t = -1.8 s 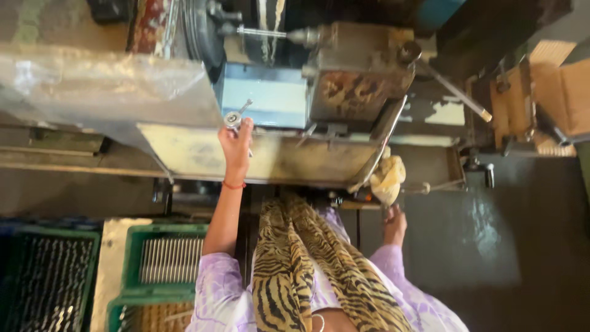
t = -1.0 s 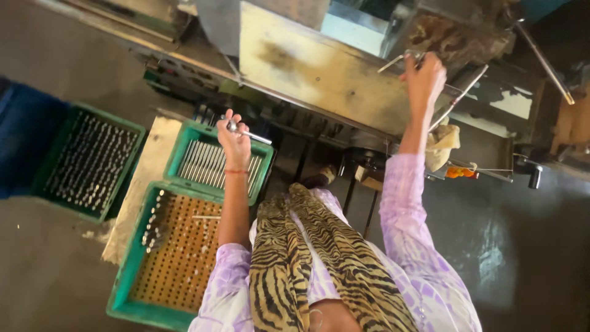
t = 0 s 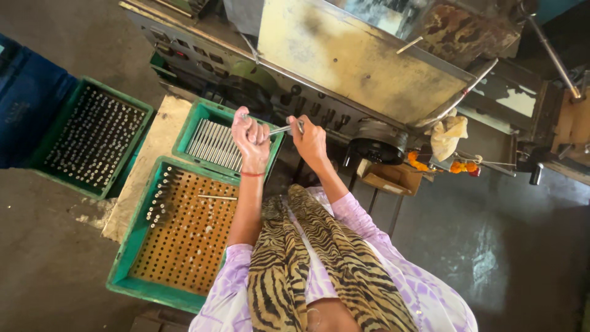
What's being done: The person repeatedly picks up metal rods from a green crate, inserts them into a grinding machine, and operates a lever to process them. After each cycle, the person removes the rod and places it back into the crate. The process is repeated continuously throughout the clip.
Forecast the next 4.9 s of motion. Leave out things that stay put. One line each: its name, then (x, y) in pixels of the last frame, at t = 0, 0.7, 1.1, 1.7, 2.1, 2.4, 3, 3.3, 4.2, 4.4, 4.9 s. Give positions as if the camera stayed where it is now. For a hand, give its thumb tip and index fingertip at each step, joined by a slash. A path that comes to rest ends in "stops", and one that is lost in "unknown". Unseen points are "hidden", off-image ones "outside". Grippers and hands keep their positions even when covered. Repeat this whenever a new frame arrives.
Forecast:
ring-shaped driving clamp with screw: (251, 124) (247, 115) (263, 117) (243, 134) (246, 114) (279, 88) (331, 135) (310, 135) (299, 135) (306, 155) (307, 136)
shiny steel rod: (274, 132) (248, 123) (260, 120) (239, 137) (243, 118) (261, 146) (265, 159) stops
shiny steel rod: (218, 197) (218, 197) (218, 197) (218, 197) (218, 197) (218, 197) (210, 193) (243, 154) (293, 138) (302, 158) (296, 161)
slim metal hand tool: (301, 126) (450, 54) (439, 59) stops
left hand: (248, 118)/(246, 113) (265, 111)/(257, 115) (276, 107)/(266, 122) (250, 118)/(245, 138) (253, 109)/(254, 110) (266, 141)/(264, 130) (212, 177)/(206, 182) (252, 156)/(249, 147) (301, 138)/(295, 125) (310, 164)/(306, 148) (314, 142)/(312, 137)
right hand: (291, 119)/(297, 125) (438, 42)/(451, 48) (303, 113)/(298, 117) (266, 115)/(258, 121) (259, 109)/(259, 103) (296, 96)/(296, 90) (340, 143)/(342, 138) (321, 144)/(322, 138) (323, 138)/(316, 136) (321, 144)/(319, 157) (328, 147)/(330, 141)

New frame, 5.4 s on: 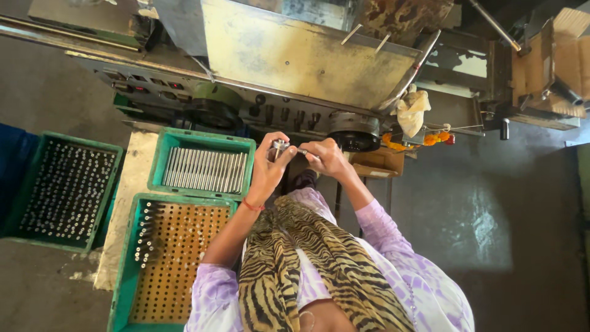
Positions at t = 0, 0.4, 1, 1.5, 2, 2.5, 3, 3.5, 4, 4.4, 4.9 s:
ring-shaped driving clamp with screw: (282, 146) (286, 142) (286, 147) (277, 118) outside outside outside outside outside outside outside
shiny steel rod: (277, 157) (280, 165) (279, 155) (271, 120) (313, 16) outside outside outside outside outside outside
long metal tailstock lever: (496, 24) (496, 24) (496, 24) (496, 24) (496, 24) outside outside outside outside stops
left hand: (294, 150)/(287, 141) (294, 145)/(291, 136) (295, 150)/(291, 144) (283, 121)/(276, 112) outside outside outside outside outside outside outside
right hand: (304, 156)/(301, 148) (307, 167)/(315, 166) (313, 163)/(317, 165) (323, 119)/(326, 119) (488, 18)/(484, 20) (517, 12)/(508, 29) (511, 30)/(504, 47) (520, 21)/(512, 38) (521, 20)/(511, 38) (521, 20)/(511, 38) (513, 27)/(513, 34)

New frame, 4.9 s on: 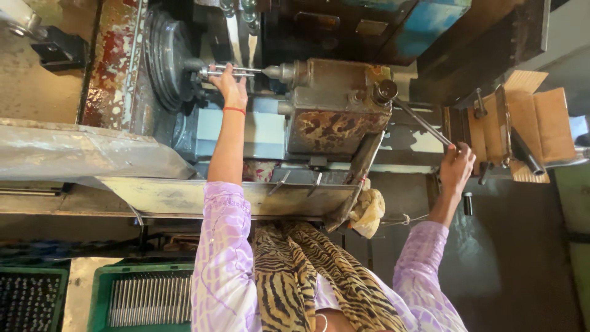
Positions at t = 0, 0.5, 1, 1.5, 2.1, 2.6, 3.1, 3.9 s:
ring-shaped driving clamp with screw: (208, 70) (194, 74) hidden hidden hidden hidden hidden hidden
ring-shaped driving clamp with screw: (211, 77) (212, 107) (176, 241) (125, 319) outside (119, 323) (228, 283) (240, 289)
shiny steel rod: (232, 75) (225, 131) (173, 247) (122, 324) outside (160, 309) (176, 325) (176, 325)
long metal tailstock lever: (425, 124) (420, 137) (420, 137) (420, 137) hidden hidden hidden hidden
black feed handwheel: hidden (343, 227) (306, 242) (293, 262) stops
left hand: (229, 57)/(209, 55) (227, 110)/(232, 117) (188, 237)/(170, 242) (133, 295)/(141, 311) (124, 317)/outside (160, 297)/(166, 296) outside outside
right hand: (458, 141)/(460, 142) (380, 230)/(375, 232) (318, 225)/(315, 215) (147, 292)/(152, 299) outside/(131, 326) (140, 313)/(138, 303) (247, 280)/(248, 270) (255, 286)/(255, 279)

